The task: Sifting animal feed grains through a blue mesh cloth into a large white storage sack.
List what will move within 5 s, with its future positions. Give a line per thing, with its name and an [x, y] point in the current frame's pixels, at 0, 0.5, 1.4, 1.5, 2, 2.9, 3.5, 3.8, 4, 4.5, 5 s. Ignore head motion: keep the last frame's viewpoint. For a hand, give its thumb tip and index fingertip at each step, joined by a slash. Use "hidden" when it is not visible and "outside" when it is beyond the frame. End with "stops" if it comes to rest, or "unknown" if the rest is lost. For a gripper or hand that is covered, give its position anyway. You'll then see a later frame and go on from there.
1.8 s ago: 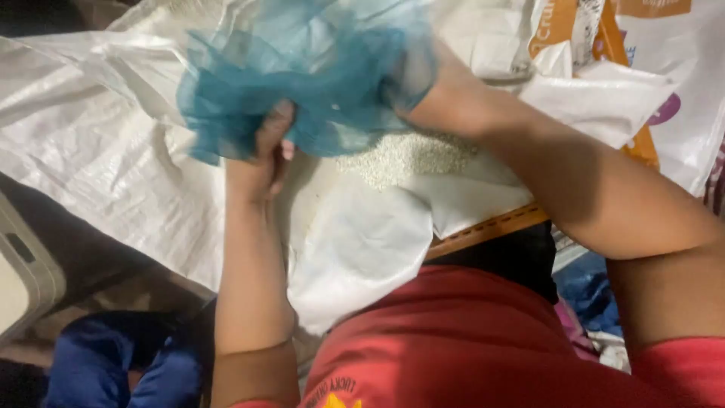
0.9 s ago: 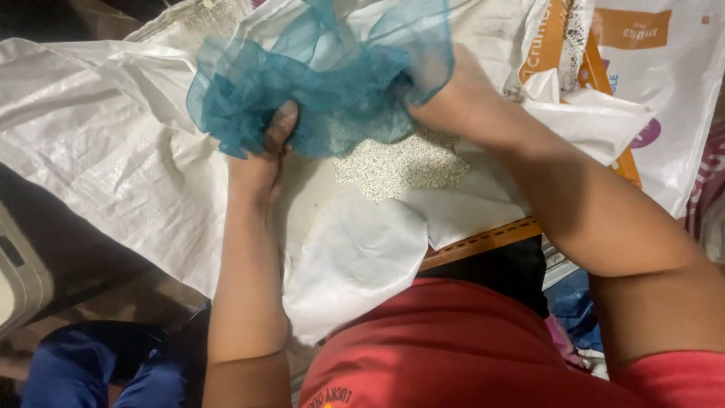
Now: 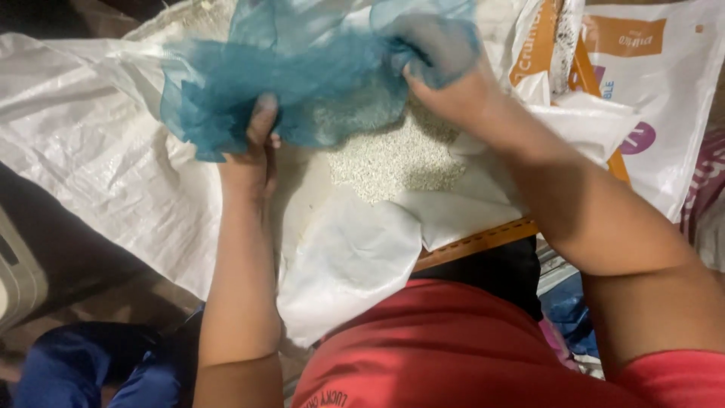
blue mesh cloth: [317, 82] [312, 77] [329, 95] [332, 94] [336, 95] [350, 112] [354, 154] [372, 163] [358, 144] [365, 137] [363, 136]
pile of pale feed grains: [353, 113] [350, 117] [363, 137] [363, 137] [363, 137] [403, 114] [402, 119] [402, 119] [402, 119] [382, 128] [380, 137]
left hand: [269, 96]/[254, 95] [260, 93]/[236, 65] [286, 102]/[266, 76] [289, 106]/[271, 78] [300, 123]/[292, 97] [298, 156]/[303, 132] [268, 191]/[272, 146] [339, 144]/[313, 110] [303, 128]/[285, 119] [310, 123]/[292, 116] [301, 111]/[285, 115]
right hand: [407, 50]/[383, 35] [395, 60]/[388, 57] [416, 42]/[432, 45] [410, 70]/[418, 72] [374, 149]/[361, 101] [336, 152]/[344, 153] [335, 171]/[313, 57] [339, 171]/[279, 88] [343, 120]/[308, 94] [369, 187]/[353, 184] [377, 169]/[334, 134]

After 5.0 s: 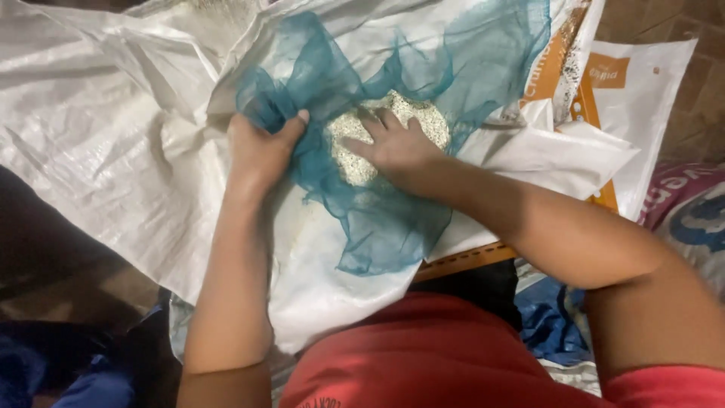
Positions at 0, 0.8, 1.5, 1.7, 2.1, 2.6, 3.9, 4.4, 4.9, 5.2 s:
pile of pale feed grains: [383, 138] [375, 144] [376, 143] [375, 143] [375, 144] [378, 142] [380, 141] [381, 145] [396, 132] [378, 149]
left hand: [308, 104]/[287, 106] [309, 96]/[287, 120] [309, 91]/[283, 108] [298, 103]/[293, 108] [298, 103]/[293, 107] [298, 101]/[288, 103] [287, 98]/[271, 93] [288, 97]/[271, 95] [288, 104]/[272, 100] [287, 104]/[272, 91]
right hand: [377, 170]/[336, 130] [379, 150]/[360, 143] [383, 155]/[366, 154] [387, 131]/[383, 137] [372, 127]/[397, 137] [387, 142]/[368, 141] [423, 156]/[364, 130] [371, 141]/[386, 133] [376, 174]/[350, 153] [368, 144]/[361, 134]

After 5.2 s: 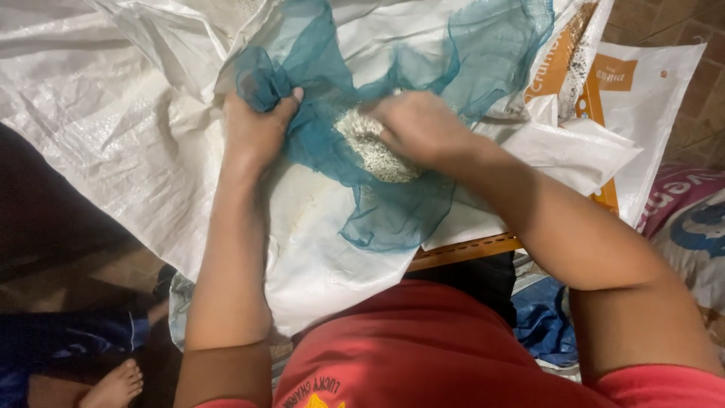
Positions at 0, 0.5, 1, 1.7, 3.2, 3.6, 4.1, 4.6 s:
pile of pale feed grains: [383, 142] [401, 129] [391, 138] [395, 138] [403, 134] [389, 144] [404, 136] [397, 138]
left hand: [296, 93]/[282, 80] [297, 84]/[282, 90] [296, 82]/[283, 85] [293, 78]/[277, 88] [294, 84]/[274, 68] stops
right hand: [373, 136]/[367, 126] [397, 157]/[359, 142] [378, 110]/[403, 118] [385, 135]/[365, 133] [380, 151]/[364, 141] [375, 139]/[390, 133] [383, 145]/[367, 138] [386, 161]/[363, 132]

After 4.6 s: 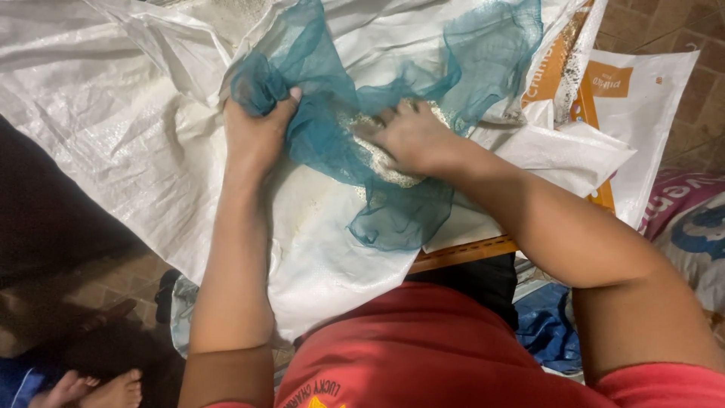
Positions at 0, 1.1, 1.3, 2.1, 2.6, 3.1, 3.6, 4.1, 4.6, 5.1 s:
pile of pale feed grains: [397, 143] [408, 132] [398, 142] [401, 139] [395, 145] [411, 134] [395, 151] [406, 139] stops
left hand: [297, 92]/[278, 78] [297, 91]/[277, 79] [296, 89]/[281, 94] [287, 95]/[274, 92] [290, 94]/[275, 93] [289, 98]/[271, 80] [290, 96]/[272, 79] [287, 97]/[270, 81] [289, 94]/[270, 76] [287, 96]/[268, 75]
right hand: [385, 165]/[363, 137] [382, 159]/[373, 154] [398, 142]/[367, 137] [431, 149]/[366, 129] [362, 127]/[371, 122] [383, 163]/[378, 154] [384, 161]/[380, 132] [410, 150]/[382, 131] [377, 157]/[374, 135] [415, 150]/[413, 146]

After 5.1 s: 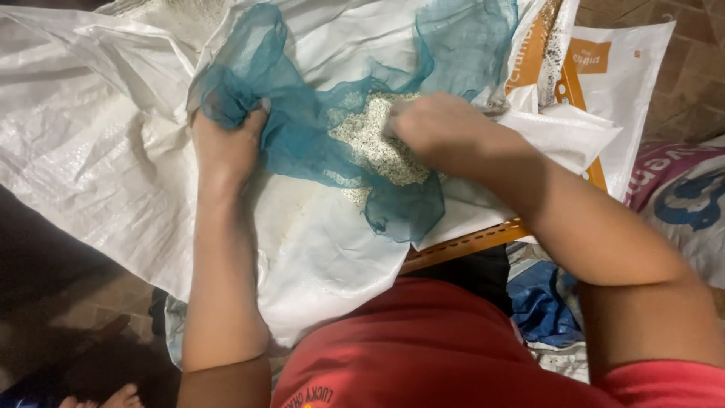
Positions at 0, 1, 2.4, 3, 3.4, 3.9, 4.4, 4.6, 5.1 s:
blue mesh cloth: [353, 125] [357, 158] [356, 138] [352, 157] stops
pile of pale feed grains: [383, 138] [362, 140] [351, 130] [355, 138] [355, 147] stops
right hand: [398, 149]/[397, 145] [444, 134]/[440, 134] [492, 192]/[467, 187] [355, 156]/[349, 146] [372, 138]/[362, 130] [366, 165]/[319, 128] [357, 143]/[377, 139] [350, 160]/[335, 134] [368, 139]/[383, 137]

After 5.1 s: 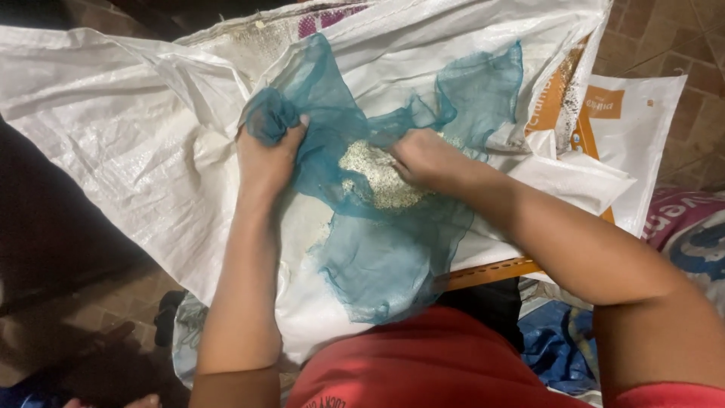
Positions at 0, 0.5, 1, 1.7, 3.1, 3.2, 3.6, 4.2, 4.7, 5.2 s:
right hand: [391, 167]/[405, 166] [385, 190]/[351, 166] [379, 163]/[399, 158] [388, 163]/[391, 159] [390, 179]/[372, 167] [386, 169]/[378, 162] [383, 190]/[373, 171] [367, 185]/[373, 164] [383, 170]/[382, 165] [389, 178]/[379, 165]

